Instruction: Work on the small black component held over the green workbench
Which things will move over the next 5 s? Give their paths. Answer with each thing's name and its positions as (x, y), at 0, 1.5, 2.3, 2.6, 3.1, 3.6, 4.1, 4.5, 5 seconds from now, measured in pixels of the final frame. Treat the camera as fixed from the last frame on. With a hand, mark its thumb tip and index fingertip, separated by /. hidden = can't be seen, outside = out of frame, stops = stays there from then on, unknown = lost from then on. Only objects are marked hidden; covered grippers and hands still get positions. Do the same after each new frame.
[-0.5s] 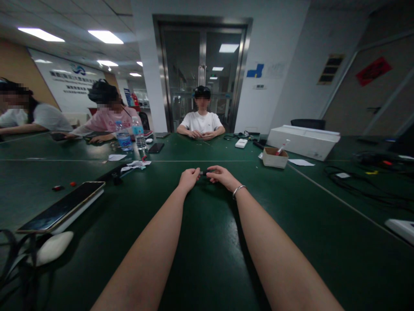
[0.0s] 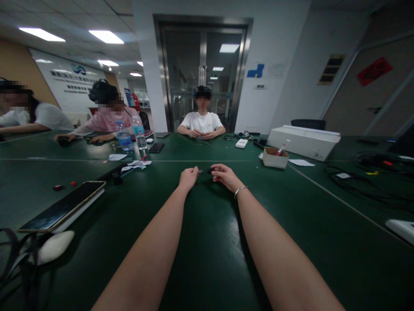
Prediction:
left hand: (197, 166)/(198, 177) (204, 169)/(202, 175) (205, 170)/(205, 172) stops

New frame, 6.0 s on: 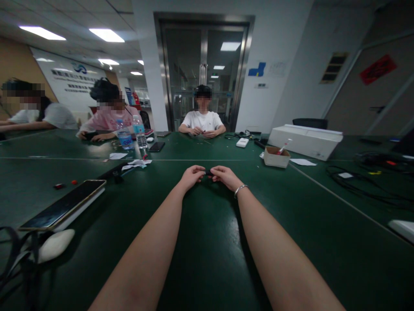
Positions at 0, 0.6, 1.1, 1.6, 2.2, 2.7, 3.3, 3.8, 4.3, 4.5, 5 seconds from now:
right hand: (210, 171)/(211, 171) (210, 174)/(212, 163) (210, 170)/(209, 168) (211, 169)/(211, 165) (211, 170)/(210, 168) stops

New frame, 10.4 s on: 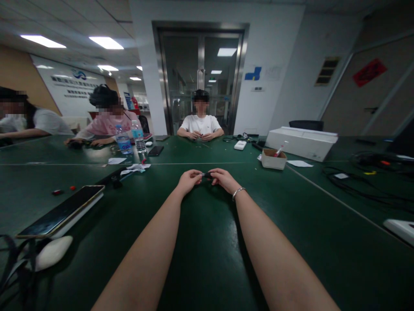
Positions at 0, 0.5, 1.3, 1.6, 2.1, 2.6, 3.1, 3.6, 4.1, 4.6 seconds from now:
left hand: (204, 176)/(202, 174) (201, 171)/(201, 177) (201, 171)/(201, 177) (201, 171)/(201, 178) (202, 172)/(201, 179) (201, 172)/(201, 180) (201, 172)/(200, 181) (201, 172)/(200, 182) stops

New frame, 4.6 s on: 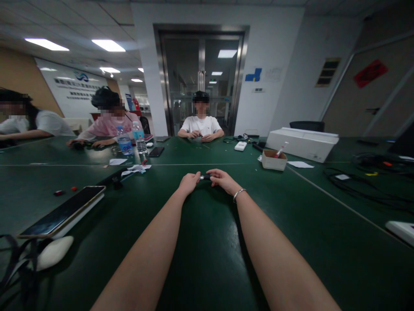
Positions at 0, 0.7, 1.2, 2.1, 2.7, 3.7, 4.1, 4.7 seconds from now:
left hand: (200, 172)/(198, 184) (203, 173)/(202, 179) (205, 176)/(203, 176) (204, 177)/(201, 185) (205, 178)/(203, 176) stops

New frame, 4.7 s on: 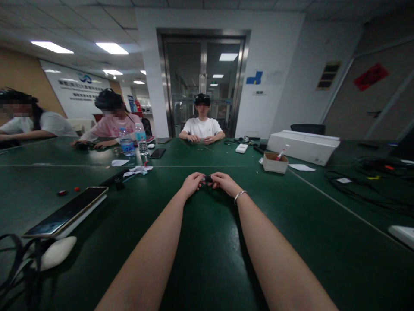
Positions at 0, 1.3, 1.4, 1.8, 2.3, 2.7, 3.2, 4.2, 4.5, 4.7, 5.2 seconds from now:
right hand: (210, 177)/(209, 178) (210, 177)/(209, 178) (210, 177)/(209, 178) (210, 177)/(209, 178) (210, 177)/(209, 178) (210, 177)/(209, 178) (210, 177)/(209, 177) (211, 176)/(211, 172) (210, 179)/(211, 169) (210, 177)/(209, 174) (211, 175)/(210, 173)

